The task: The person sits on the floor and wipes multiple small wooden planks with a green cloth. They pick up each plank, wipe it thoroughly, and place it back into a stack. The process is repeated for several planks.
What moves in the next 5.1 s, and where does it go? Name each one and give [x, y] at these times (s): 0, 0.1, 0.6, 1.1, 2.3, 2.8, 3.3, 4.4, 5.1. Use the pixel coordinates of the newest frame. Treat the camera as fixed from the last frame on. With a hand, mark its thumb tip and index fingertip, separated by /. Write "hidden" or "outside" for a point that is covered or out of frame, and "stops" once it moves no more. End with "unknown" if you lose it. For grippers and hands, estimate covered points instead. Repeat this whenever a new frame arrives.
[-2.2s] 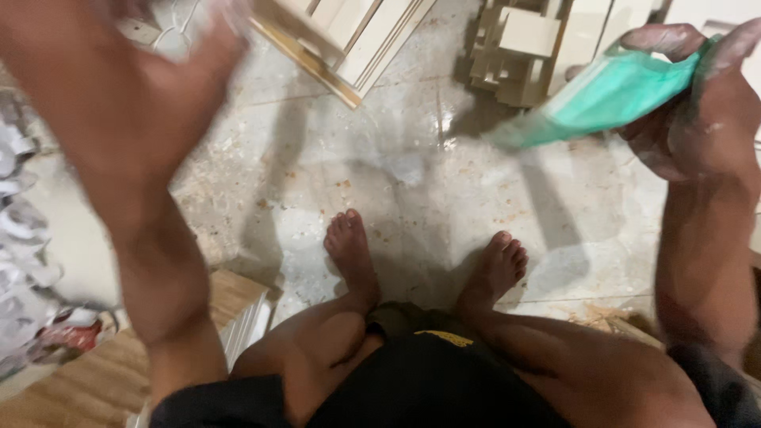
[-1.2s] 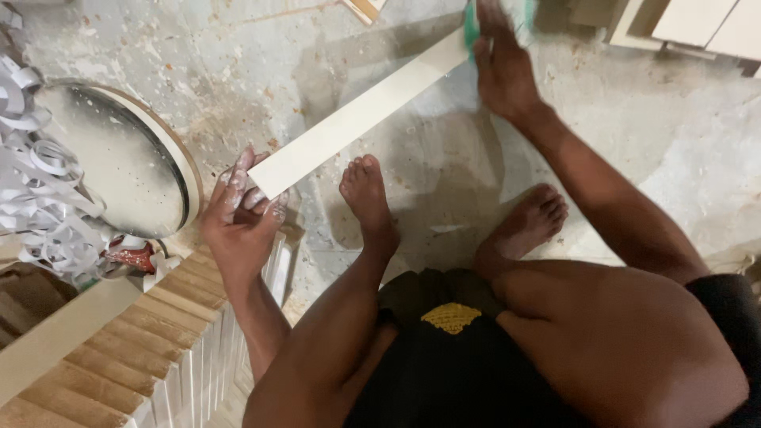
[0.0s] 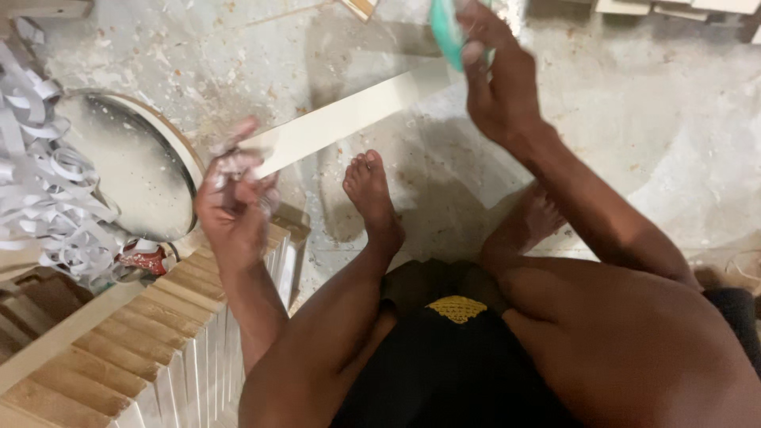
green cloth: [449, 30] [440, 45] [300, 137] [478, 49] outside outside [494, 32] [446, 8] [508, 21]
white wooden plank: [351, 115] [349, 110] [380, 103] [351, 112] outside outside stops
white wooden plank: hidden hidden hidden hidden outside outside [332, 101] [348, 92] [360, 106]
left hand: [260, 175]/[257, 161] [280, 186]/[255, 144] [283, 187]/[250, 160] [258, 190]/[234, 134] outside outside [304, 132]/[180, 51] [295, 187]/[238, 154] [254, 177]/[255, 145]
right hand: [477, 49]/[461, 31] [463, 64]/[450, 30] [321, 226]/[290, 193] [471, 74]/[468, 48] outside [741, 153]/outside [538, 29]/outside [450, 10]/outside [509, 6]/[505, 27]

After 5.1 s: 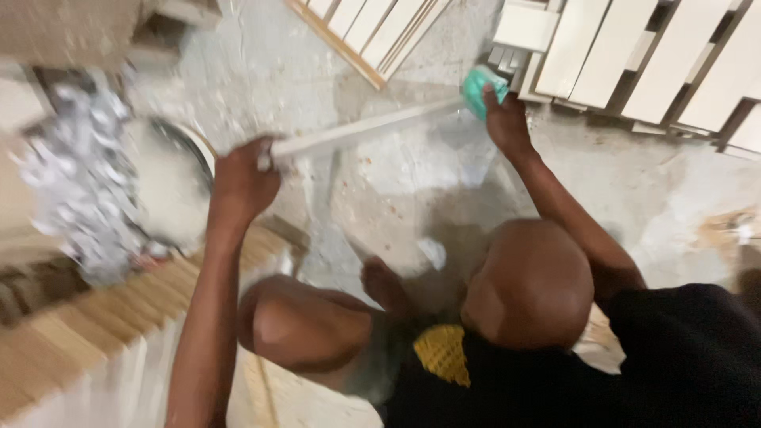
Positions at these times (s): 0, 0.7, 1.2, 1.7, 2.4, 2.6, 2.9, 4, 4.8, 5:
green cloth: [483, 90] [395, 148] [451, 118] [438, 106] [457, 174] [583, 125] outside outside [492, 159] [389, 129]
white wooden plank: [366, 127] [383, 147] [364, 138] [349, 131] [331, 143] [569, 14] outside stops
white wooden plank: hidden hidden hidden hidden hidden hidden hidden outside [279, 138] [344, 201]
left hand: [281, 161]/[287, 139] [345, 157]/[337, 141] unknown
right hand: [483, 81]/[482, 95] [395, 163]/[393, 166] [440, 112]/[445, 101] [433, 140]/[420, 116] [435, 153]/[441, 134] [582, 98]/[587, 86] outside outside [541, 117]/[544, 40] [413, 106]/[390, 77]

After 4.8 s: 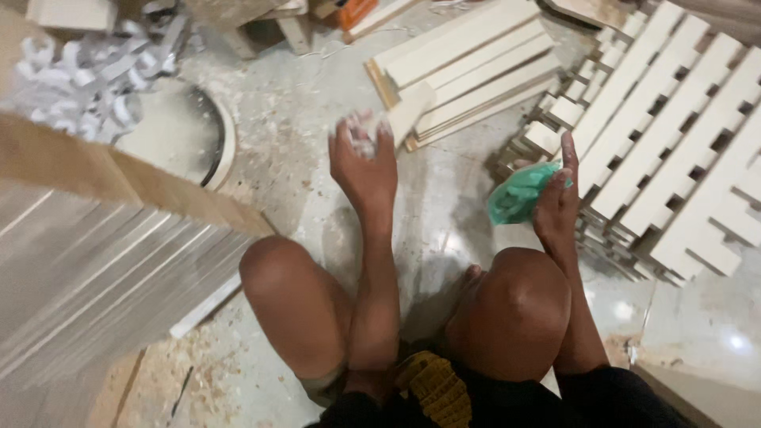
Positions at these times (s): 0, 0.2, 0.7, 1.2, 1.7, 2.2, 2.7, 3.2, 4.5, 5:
green cloth: [521, 194] [457, 152] [581, 250] [518, 179] [485, 196] [477, 200] [452, 183] [411, 156] [566, 257] [709, 272]
white wooden plank: [404, 113] [394, 195] [574, 225] [496, 195] [427, 183] [421, 198] [415, 181] [384, 194] [591, 158] outside
left hand: [383, 121]/[356, 108] [380, 186]/[373, 178] [570, 218]/[575, 193] [502, 185]/[496, 159] [399, 177]/[401, 149] [427, 183]/[421, 152] [427, 174]/[412, 145] [394, 175]/[391, 136] [482, 69]/[482, 61] [426, 137]/[414, 110]
right hand: [567, 167]/[572, 133] [492, 136]/[471, 122] [569, 260]/[556, 260] [525, 203]/[519, 208] [485, 173]/[485, 173] [505, 177]/[501, 172] [459, 181]/[448, 189] [427, 173]/[413, 149] [560, 214]/[563, 225] [760, 221]/[754, 236]

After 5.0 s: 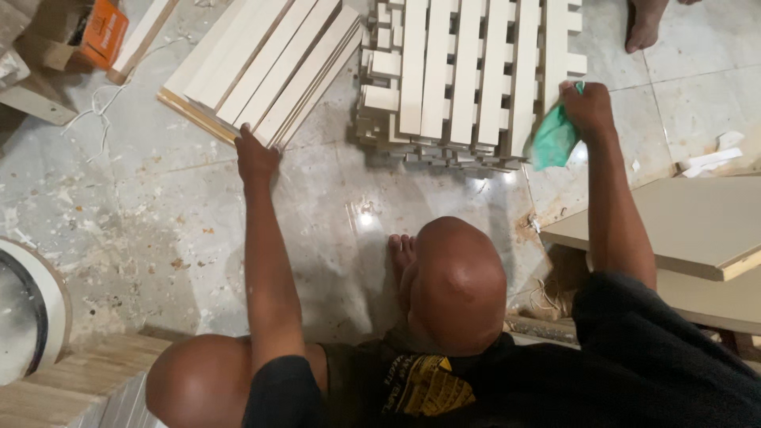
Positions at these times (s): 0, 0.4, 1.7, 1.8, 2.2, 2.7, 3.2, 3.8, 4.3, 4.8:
green cloth: [554, 137] [581, 173] [368, 119] [317, 163] [317, 152] [281, 184] [323, 128] [302, 158] [300, 181] [331, 165]
white wooden plank: [554, 62] [572, 69] stops
white wooden plank: [307, 74] [307, 74] [300, 153] [296, 186] [283, 207] [281, 208] [282, 204] [299, 190] [292, 197] [292, 196]
left hand: [276, 143]/[247, 123] [270, 131]/[243, 117] [306, 170]/[267, 159] [306, 201]/[271, 186] [265, 275]/[241, 246] [280, 251]/[249, 234] [265, 251]/[235, 214] [280, 222]/[256, 202] [306, 207]/[273, 196] [283, 233]/[256, 214]
right hand: [565, 80]/[567, 93] [575, 111]/[584, 99] [399, 131]/[370, 103] [347, 160]/[309, 142] [323, 159]/[314, 147] [296, 194]/[279, 181] [334, 106]/[331, 122] [322, 159]/[317, 168] [313, 193]/[281, 174] [332, 164]/[315, 165]

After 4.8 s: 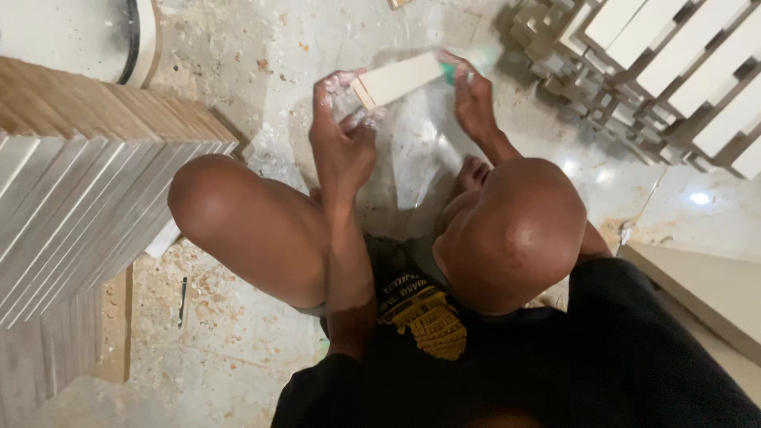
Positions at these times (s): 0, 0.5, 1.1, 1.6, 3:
green cloth: [458, 67] [454, 56] [561, 106] [747, 151] [391, 73]
white wooden plank: [398, 80] [401, 77] [435, 77] outside hidden
left hand: [371, 118]/[354, 79] [376, 106]/[351, 79] [337, 111]/[302, 31] unknown
right hand: [461, 66]/[439, 56] [467, 61]/[453, 44] [510, 134]/[546, 53] [709, 87]/outside [398, 99]/[389, 64]

